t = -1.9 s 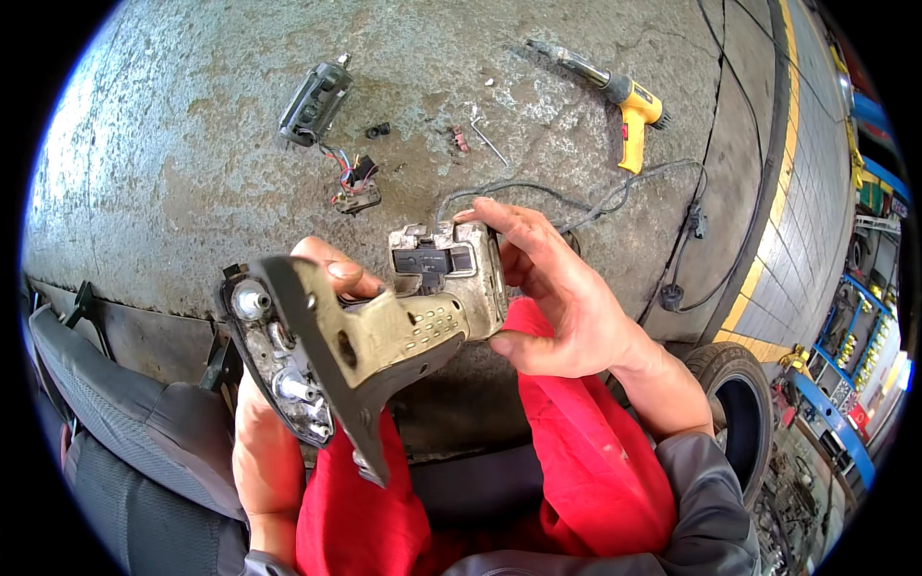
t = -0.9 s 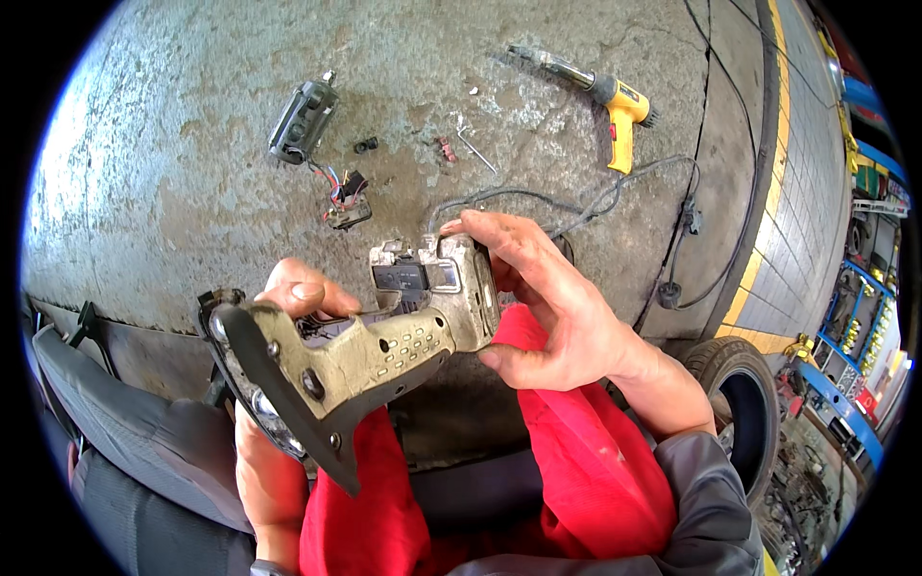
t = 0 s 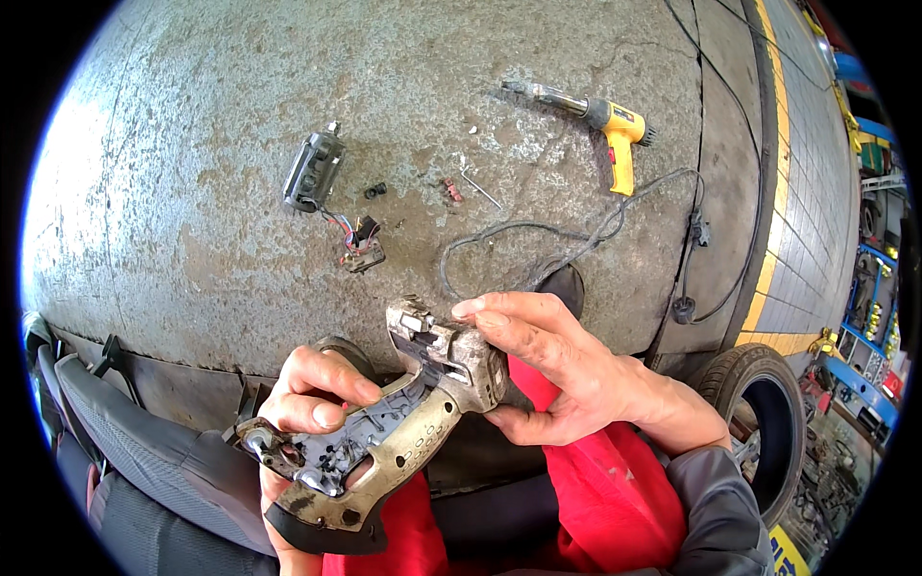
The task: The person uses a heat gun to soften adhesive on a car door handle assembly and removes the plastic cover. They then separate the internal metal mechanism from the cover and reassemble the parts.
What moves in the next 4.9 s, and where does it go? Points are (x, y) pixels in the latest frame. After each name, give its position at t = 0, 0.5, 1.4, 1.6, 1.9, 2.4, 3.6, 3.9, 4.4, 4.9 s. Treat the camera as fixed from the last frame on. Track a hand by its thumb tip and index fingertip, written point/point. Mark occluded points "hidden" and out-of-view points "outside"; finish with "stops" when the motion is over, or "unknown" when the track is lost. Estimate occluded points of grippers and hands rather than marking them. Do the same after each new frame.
beige and black plastic handle housing: (382, 432) (383, 425) (382, 388) (381, 381) (379, 385) (388, 394) (384, 358) (385, 363) (382, 369) (372, 381)
left hand: (346, 462)/(335, 422) (310, 401)/(352, 394) (391, 418)/(328, 286) (392, 401)/(335, 303) (391, 414)/(337, 306) (395, 441)/(350, 303) (411, 397)/(371, 321) (414, 403)/(377, 332) (400, 420)/(376, 333) (377, 445)/(369, 353)
right hand: (494, 408)/(469, 316) (476, 385)/(458, 285) (488, 292)/(437, 270) (488, 288)/(438, 274) (479, 295)/(434, 274) (479, 350)/(439, 270) (465, 403)/(444, 283) (468, 405)/(447, 298) (460, 416)/(437, 309) (453, 428)/(434, 309)

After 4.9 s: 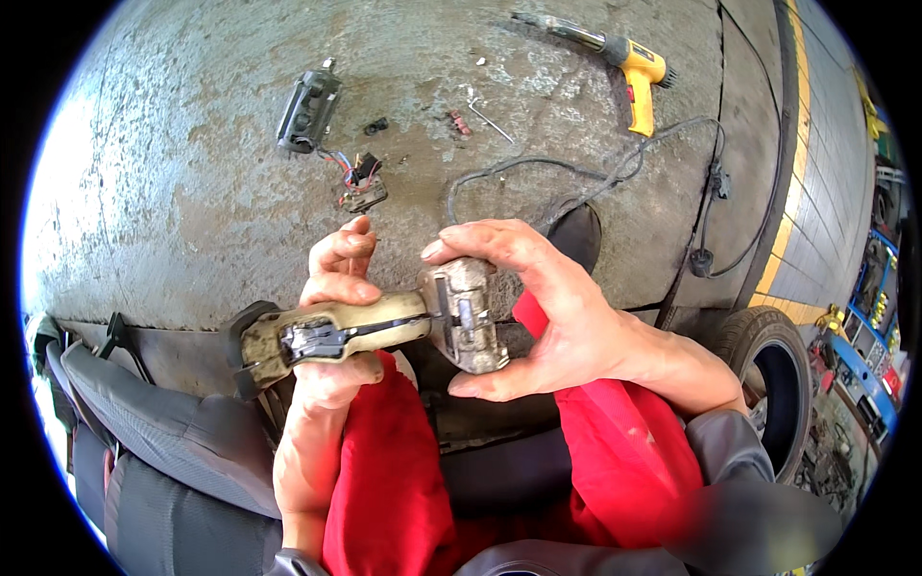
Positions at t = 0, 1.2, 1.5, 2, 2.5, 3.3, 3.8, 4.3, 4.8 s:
beige and black plastic handle housing: (369, 328) (387, 359) (387, 349) (446, 380) (467, 381) (467, 400) (466, 399) (438, 384) (404, 344)
left hand: (376, 403)/(366, 297) (437, 440)/(380, 316) (442, 421)/(380, 307) (463, 410)/(432, 373) (408, 345)/(387, 282) (461, 365)/(413, 287) (455, 357)/(410, 281) (444, 315)/(424, 257) (400, 266)/(395, 230)
right hand: (462, 380)/(439, 241) (485, 404)/(443, 258) (494, 402)/(453, 241) (523, 345)/(508, 258) (507, 343)/(490, 275) (488, 371)/(464, 279) (482, 365)/(458, 267) (476, 343)/(449, 259) (478, 293)/(441, 215)

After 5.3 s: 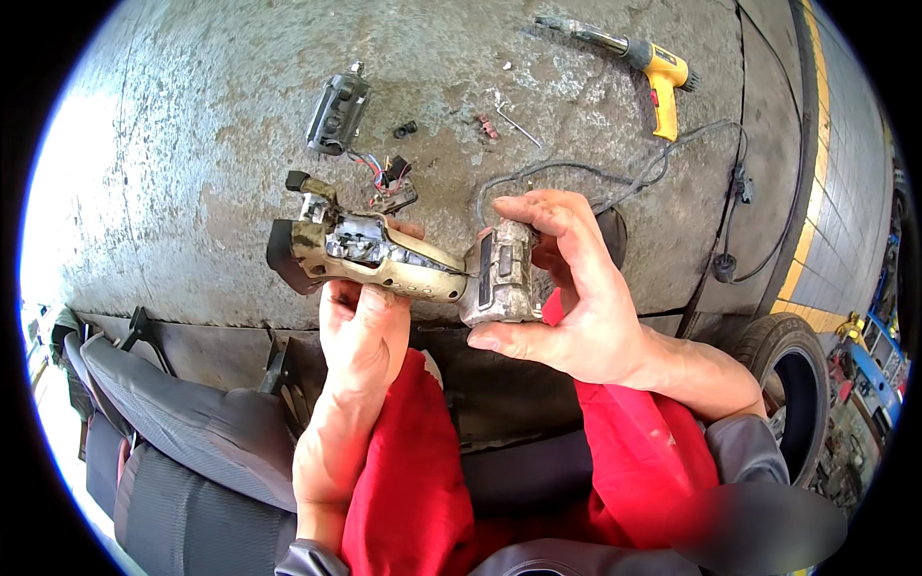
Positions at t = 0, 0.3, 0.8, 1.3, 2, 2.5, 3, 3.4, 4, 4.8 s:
beige and black plastic handle housing: (406, 259) (404, 276) (401, 281) (415, 300) (470, 282) (492, 285) (513, 304) (522, 304) (530, 311) (568, 305)
left hand: (371, 297)/(376, 224) (364, 302)/(373, 228) (367, 314)/(372, 231) (412, 355)/(385, 252) (480, 324)/(452, 260) (487, 325)/(443, 303) (500, 347)/(467, 294) (507, 354)/(472, 294) (507, 362)/(470, 310) (506, 385)/(447, 293)
right hand: (480, 349)/(507, 200) (473, 366)/(506, 207) (479, 363)/(492, 234) (485, 363)/(492, 243) (480, 298)/(477, 268) (521, 304)/(482, 256) (551, 358)/(492, 266) (571, 355)/(506, 276) (560, 373)/(506, 287) (626, 371)/(569, 259)

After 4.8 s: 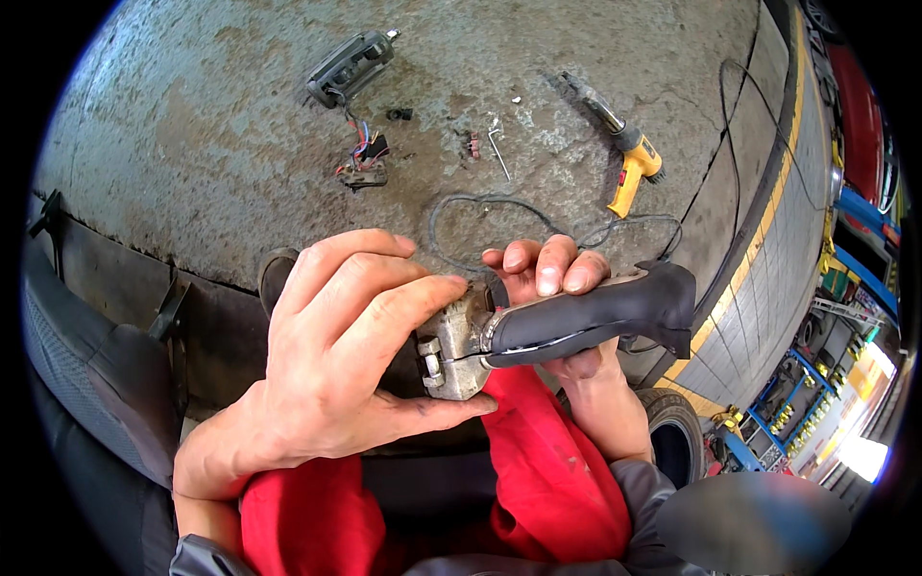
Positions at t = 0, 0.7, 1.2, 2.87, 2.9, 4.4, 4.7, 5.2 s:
beige and black plastic handle housing: (555, 327) (517, 293) (455, 256) (441, 250) (432, 253) (404, 234) (360, 238) (344, 323)
left hand: (460, 391)/(451, 285) (466, 421)/(492, 334) (449, 372)/(453, 293) (402, 294)/(421, 253) (405, 289)/(424, 255) (375, 242)/(406, 233) (351, 274)/(354, 207) (393, 407)/(371, 259)
right hand: (586, 393)/(567, 288) (570, 274)/(483, 219) (484, 386)/(497, 239) (468, 396)/(479, 321) (465, 397)/(473, 323) (444, 373)/(463, 259) (436, 342)/(497, 207) (473, 336)/(469, 227)

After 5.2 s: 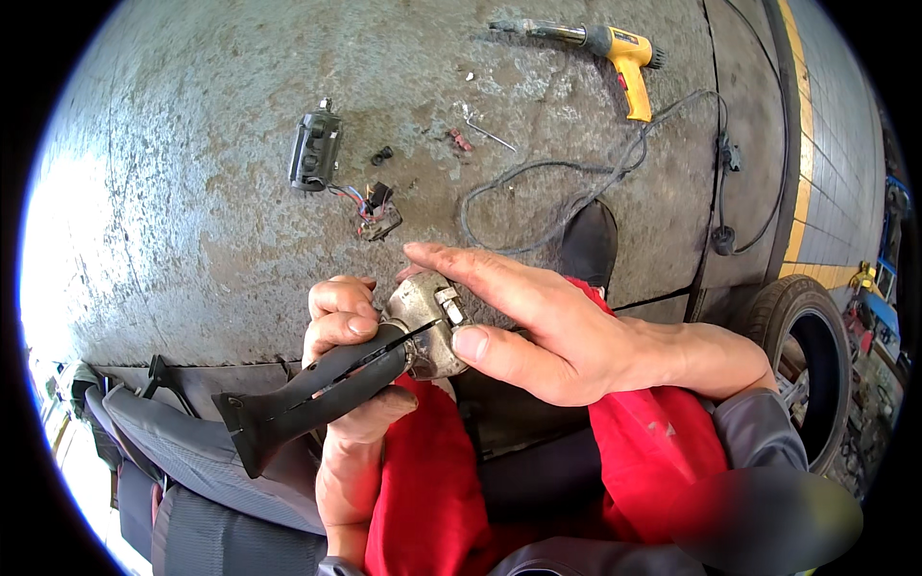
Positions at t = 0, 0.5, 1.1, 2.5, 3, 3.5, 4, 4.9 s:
beige and black plastic handle housing: (346, 379) (366, 400) (353, 401) (345, 336) (456, 287) (481, 277) (496, 290) (503, 273)
left hand: (418, 428)/(357, 319) (452, 390)/(383, 357) (434, 398)/(359, 356) (363, 372)/(337, 285) (484, 303)/(450, 258) (476, 320)/(438, 286) (470, 333)/(446, 299) (484, 334)/(450, 307)
right hand: (465, 347)/(421, 253) (470, 338)/(410, 256) (452, 382)/(400, 274) (450, 385)/(417, 243) (484, 281)/(463, 252) (511, 299)/(470, 232) (524, 347)/(477, 266) (535, 327)/(483, 255)

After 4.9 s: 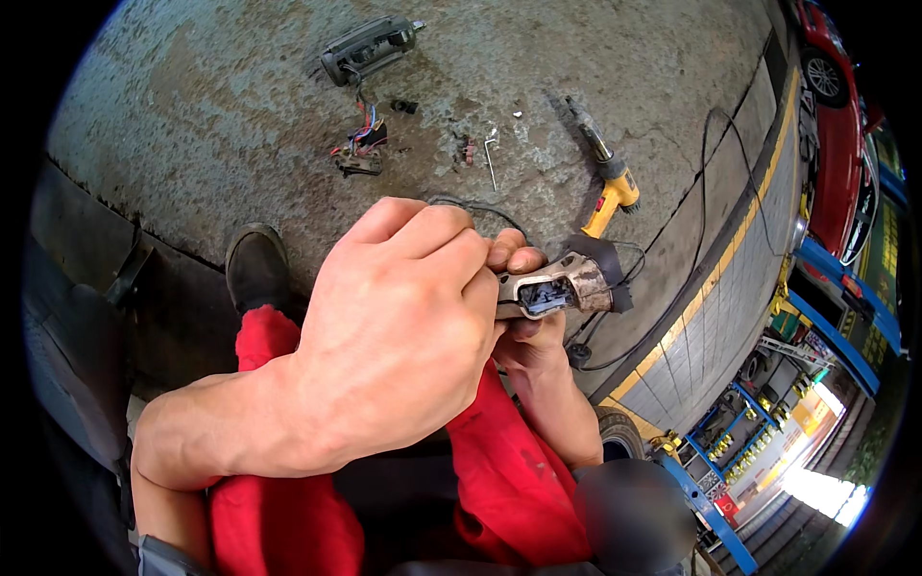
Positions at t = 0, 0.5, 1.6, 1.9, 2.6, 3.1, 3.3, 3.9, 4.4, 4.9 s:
beige and black plastic handle housing: (533, 292) (538, 302) (448, 340) (445, 344) (433, 339) (437, 338) (443, 347) (437, 373) (438, 347) (541, 303)
left hand: (472, 333)/(476, 294) (480, 331)/(483, 290) (438, 315)/(460, 276) (438, 329)/(454, 279) (430, 363)/(453, 315) (432, 351)/(465, 316) (430, 354)/(468, 317) (441, 362)/(460, 321) (435, 343)/(462, 310) (463, 328)/(448, 290)
right hand: (528, 348)/(507, 265) (528, 356)/(516, 276) (457, 349)/(477, 281) (448, 397)/(494, 281) (471, 417)/(537, 313) (458, 407)/(533, 332) (474, 402)/(533, 335) (468, 382)/(504, 347) (454, 368)/(486, 316) (585, 263)/(498, 281)

